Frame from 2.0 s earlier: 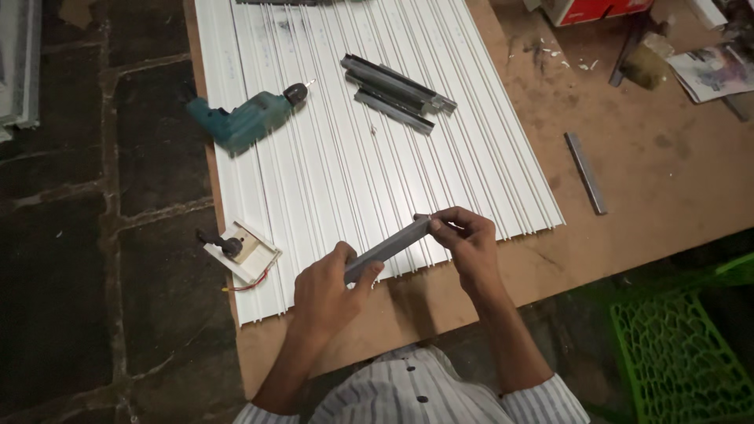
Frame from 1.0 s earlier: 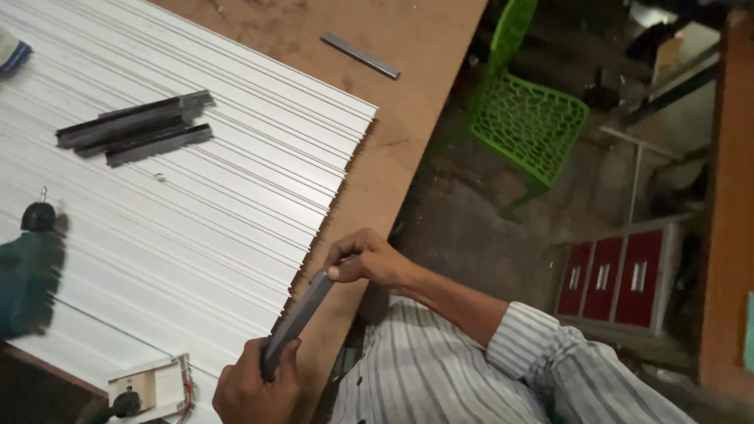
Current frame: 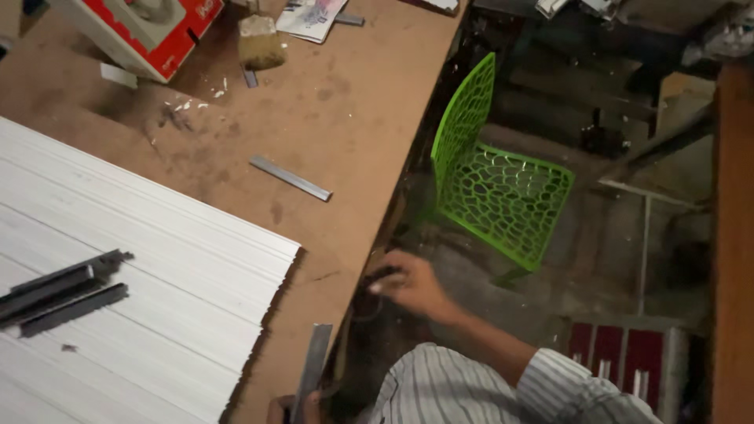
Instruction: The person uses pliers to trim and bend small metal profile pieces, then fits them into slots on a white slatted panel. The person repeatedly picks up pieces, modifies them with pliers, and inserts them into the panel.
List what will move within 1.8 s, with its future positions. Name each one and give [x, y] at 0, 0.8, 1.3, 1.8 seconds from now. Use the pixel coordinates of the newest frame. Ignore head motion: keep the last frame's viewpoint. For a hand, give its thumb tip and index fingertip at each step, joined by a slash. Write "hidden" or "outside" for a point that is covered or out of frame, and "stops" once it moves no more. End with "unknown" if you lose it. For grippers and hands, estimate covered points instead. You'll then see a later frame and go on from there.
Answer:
gray metal profile strip: [311, 375] [265, 387] hidden hidden
green plastic chair: [495, 188] [495, 188] [490, 186] [532, 173]
left hand: [316, 381]/[302, 390] [287, 369]/[273, 382] [374, 336]/[366, 352] unknown
right hand: [381, 286]/[378, 271] [474, 202]/[462, 151] [449, 144]/[446, 130] [514, 111]/[517, 99]

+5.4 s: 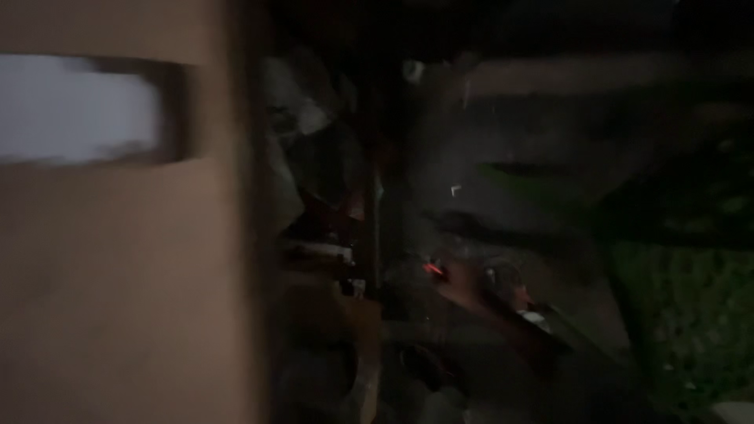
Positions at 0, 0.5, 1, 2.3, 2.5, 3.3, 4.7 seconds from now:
red-handled pliers: [436, 271] [735, 351] outside hidden hidden hidden hidden
right hand: [427, 274]/[428, 252] [716, 406]/[651, 310] unknown

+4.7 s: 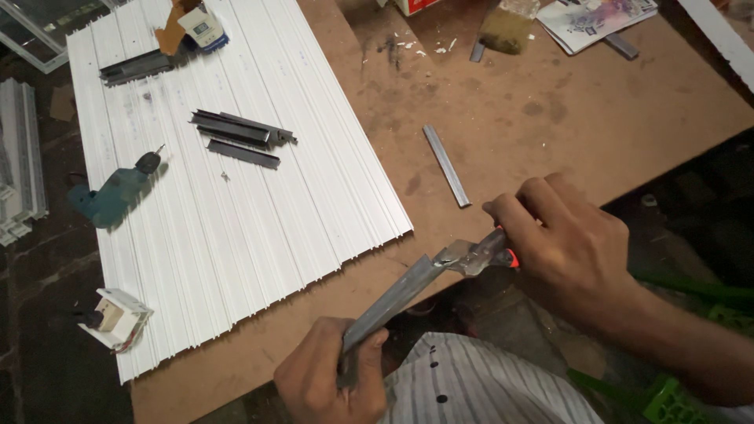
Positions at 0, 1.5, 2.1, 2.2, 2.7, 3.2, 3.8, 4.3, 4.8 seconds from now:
gray metal profile strip: [389, 306] [396, 315] [408, 329] [409, 328] [412, 313] [413, 308] [398, 275] [389, 270] [391, 272]
red-handled pliers: [492, 250] [474, 258] [494, 281] [496, 282] [498, 268] [494, 264] [465, 239] [440, 223] [433, 220]
left hand: [381, 324]/[361, 333] [385, 346]/[364, 358] [392, 357]/[364, 370] [393, 357]/[365, 371] [401, 350]/[374, 361] [404, 342]/[376, 354] [392, 305]/[371, 310] [388, 311]/[371, 315] [396, 315]/[379, 327]
right hand: [499, 230]/[497, 213] [495, 238]/[487, 228] [510, 263]/[505, 244] [507, 260]/[504, 247] [521, 258]/[519, 243] [516, 256]/[515, 246] [480, 246]/[480, 235] [461, 217]/[460, 211] [457, 211]/[453, 205]

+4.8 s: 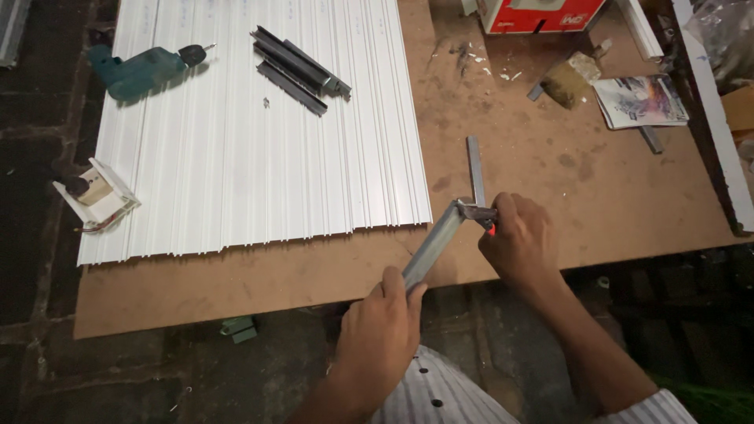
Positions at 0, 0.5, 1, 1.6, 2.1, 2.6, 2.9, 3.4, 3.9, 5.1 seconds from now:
gray metal profile strip: [430, 250] [429, 240] [414, 243] [355, 212] [353, 230] [349, 266] [381, 267] [410, 252] [416, 281] [447, 315]
red-handled pliers: [487, 218] [487, 216] [477, 232] [528, 228] [483, 241] [467, 201] [475, 202] stops
left hand: [422, 289]/[399, 295] [420, 275]/[395, 276] [397, 275]/[373, 274] [343, 245]/[323, 250] [348, 256]/[341, 272] [349, 289]/[343, 302] [379, 289]/[370, 301] [419, 263]/[424, 263] [414, 293]/[412, 295] [404, 243]/[411, 210]
right hand: [496, 221]/[499, 214] [496, 228]/[497, 221] [491, 256]/[492, 248] [511, 255]/[530, 247] [466, 249]/[472, 245] [450, 187]/[478, 174] [459, 212]/[467, 195] [424, 313]/[419, 291] [426, 323]/[419, 317] [456, 353]/[450, 349]

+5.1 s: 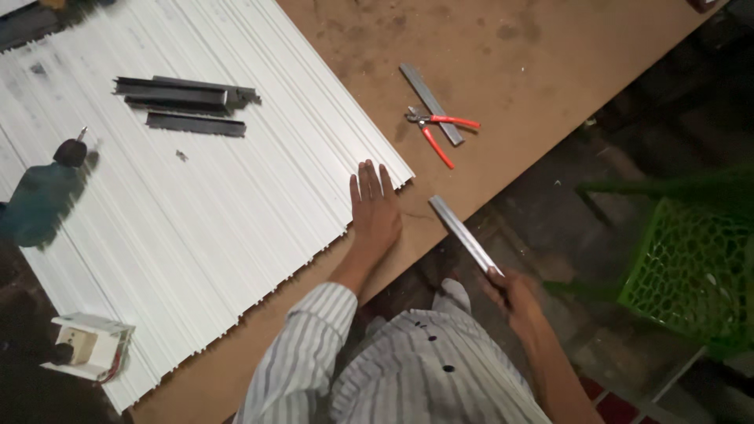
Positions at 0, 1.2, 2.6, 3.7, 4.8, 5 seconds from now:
gray metal profile strip: [467, 240] [498, 235] [428, 233] [426, 228] [410, 191] [411, 196]
left hand: [391, 203]/[379, 169] [384, 186]/[381, 148] [319, 257]/[324, 234] [324, 258]/[329, 235] stops
right hand: [492, 269]/[485, 268] [521, 267]/[512, 264] [449, 271]/[440, 263] [442, 261]/[433, 249] [410, 202]/[409, 192] [419, 213]/[420, 193]

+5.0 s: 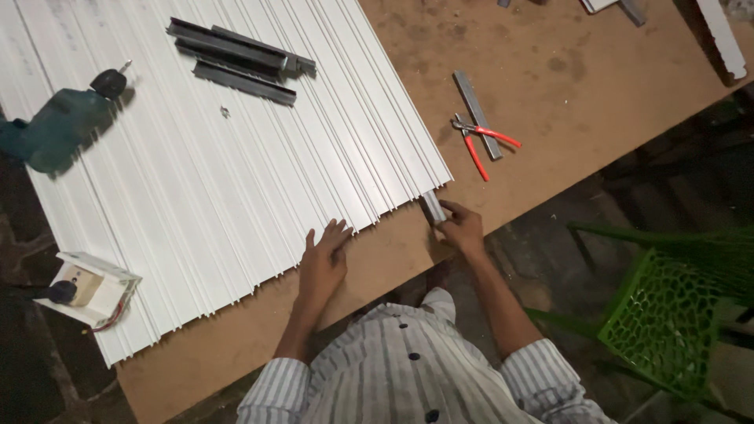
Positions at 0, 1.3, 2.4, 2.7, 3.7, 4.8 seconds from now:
red-handled pliers: [478, 140] [478, 140] [478, 140] [478, 140] [485, 152] [603, 280]
gray metal profile strip: [477, 115] [477, 115] [477, 115] [477, 115] [477, 115] [467, 136]
left hand: [338, 252]/[350, 228] [324, 260]/[330, 237] [322, 268]/[323, 244] [324, 269]/[324, 244] [306, 283]/[298, 270] [471, 165]/[480, 152]
right hand: [437, 222]/[439, 202] [439, 193]/[431, 184] [419, 189]/[418, 184] [423, 183]/[428, 189] [459, 161]/[468, 144] [593, 275]/[579, 271]

